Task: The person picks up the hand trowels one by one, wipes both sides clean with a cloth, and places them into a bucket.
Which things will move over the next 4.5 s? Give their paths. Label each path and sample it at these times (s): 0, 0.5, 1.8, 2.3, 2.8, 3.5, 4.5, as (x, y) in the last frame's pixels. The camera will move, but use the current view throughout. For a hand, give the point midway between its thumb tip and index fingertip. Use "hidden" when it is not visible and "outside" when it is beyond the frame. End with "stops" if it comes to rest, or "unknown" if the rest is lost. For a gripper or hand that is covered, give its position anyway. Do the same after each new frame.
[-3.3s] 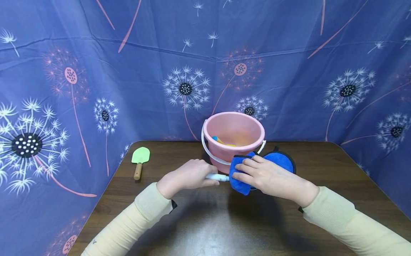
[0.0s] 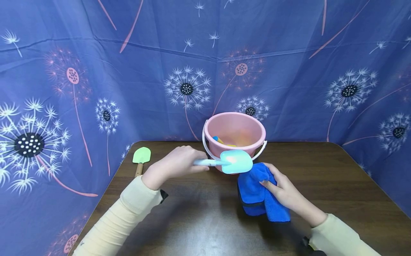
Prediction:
light blue plastic trowel: (225, 162) (229, 162) (238, 170) (234, 170) (231, 172) (226, 172) (215, 171)
blue cloth with black trim: (261, 191) (249, 195) hidden (245, 195) (250, 194) (257, 193) (269, 191)
left hand: (208, 169) (215, 168) (223, 175) (223, 176) (216, 179) (210, 180) (200, 179)
right hand: (265, 173) (255, 173) unknown

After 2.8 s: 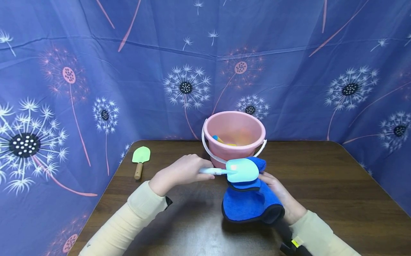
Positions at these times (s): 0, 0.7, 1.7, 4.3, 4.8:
light blue plastic trowel: (231, 171) (225, 172) (215, 171) (236, 167) (232, 170)
blue cloth with black trim: (250, 193) (257, 193) (270, 190) (241, 194) (246, 193)
left hand: (215, 178) (210, 180) (199, 179) (225, 172) (218, 176)
right hand: (261, 172) (268, 173) (286, 172) (251, 176) unknown

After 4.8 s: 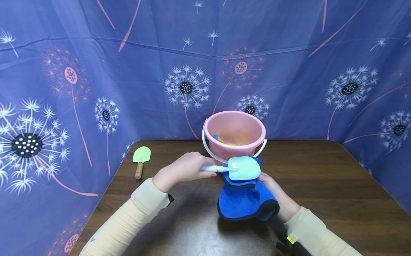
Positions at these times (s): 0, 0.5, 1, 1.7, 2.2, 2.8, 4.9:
light blue plastic trowel: (232, 169) (228, 169) (224, 171) (219, 171) (215, 171) (213, 168) (237, 167)
blue cloth with black trim: (246, 193) (250, 192) (254, 192) (261, 191) (265, 190) (270, 190) hidden
left hand: (219, 175) (214, 176) (209, 177) (203, 178) (200, 179) (198, 174) (224, 172)

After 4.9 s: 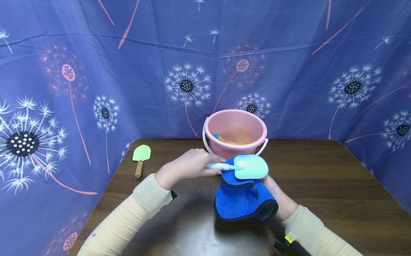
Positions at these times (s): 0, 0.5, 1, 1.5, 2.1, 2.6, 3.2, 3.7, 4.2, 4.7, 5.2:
light blue plastic trowel: (238, 167) (234, 168) (229, 168) (224, 170) (220, 171) (217, 172) (213, 167) (212, 157) (217, 144) (224, 135) (230, 133)
blue cloth with black trim: hidden hidden (253, 192) (257, 192) (261, 191) (267, 190) (278, 185) (281, 178) (279, 177) (275, 181) (268, 185)
left hand: (225, 172) (221, 172) (214, 175) (208, 177) (204, 177) (201, 178) (197, 174) (196, 165) (203, 151) (213, 141) (219, 137)

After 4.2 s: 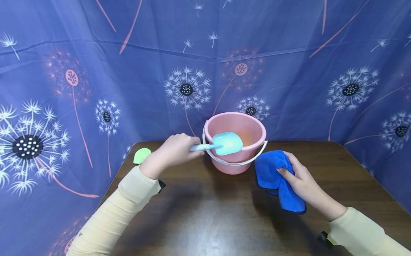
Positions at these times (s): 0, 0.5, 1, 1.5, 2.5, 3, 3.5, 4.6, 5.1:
light blue plastic trowel: (216, 146) (223, 137) (229, 135) (229, 136) (235, 145) hidden hidden hidden hidden
blue cloth with black trim: (278, 178) (274, 182) (267, 186) (262, 188) (258, 189) (257, 191) stops
left hand: (203, 153) (212, 143) (219, 140) (222, 136) (233, 142) (233, 144) (233, 145) (221, 130) (205, 141)
right hand: (284, 161) (276, 167) (268, 175) (261, 176) (255, 178) (255, 181) stops

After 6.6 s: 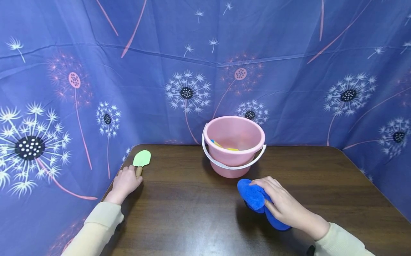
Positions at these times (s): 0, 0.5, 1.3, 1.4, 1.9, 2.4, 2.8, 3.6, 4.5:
blue cloth with black trim: (261, 202) (260, 201) (260, 200) (260, 200) (261, 200) (260, 201) (261, 201) (262, 200) (266, 190)
green trowel with wooden handle: (141, 164) (140, 165) (139, 161) (139, 161) (141, 159) (144, 155) (153, 148) (169, 143) (192, 160)
left hand: (139, 175) (139, 175) (141, 169) (140, 169) (141, 167) (143, 165) (148, 160) (160, 156) (179, 170)
right hand: (263, 192) (261, 191) (262, 191) (262, 191) (262, 191) (261, 191) (261, 191) (263, 190) (266, 178)

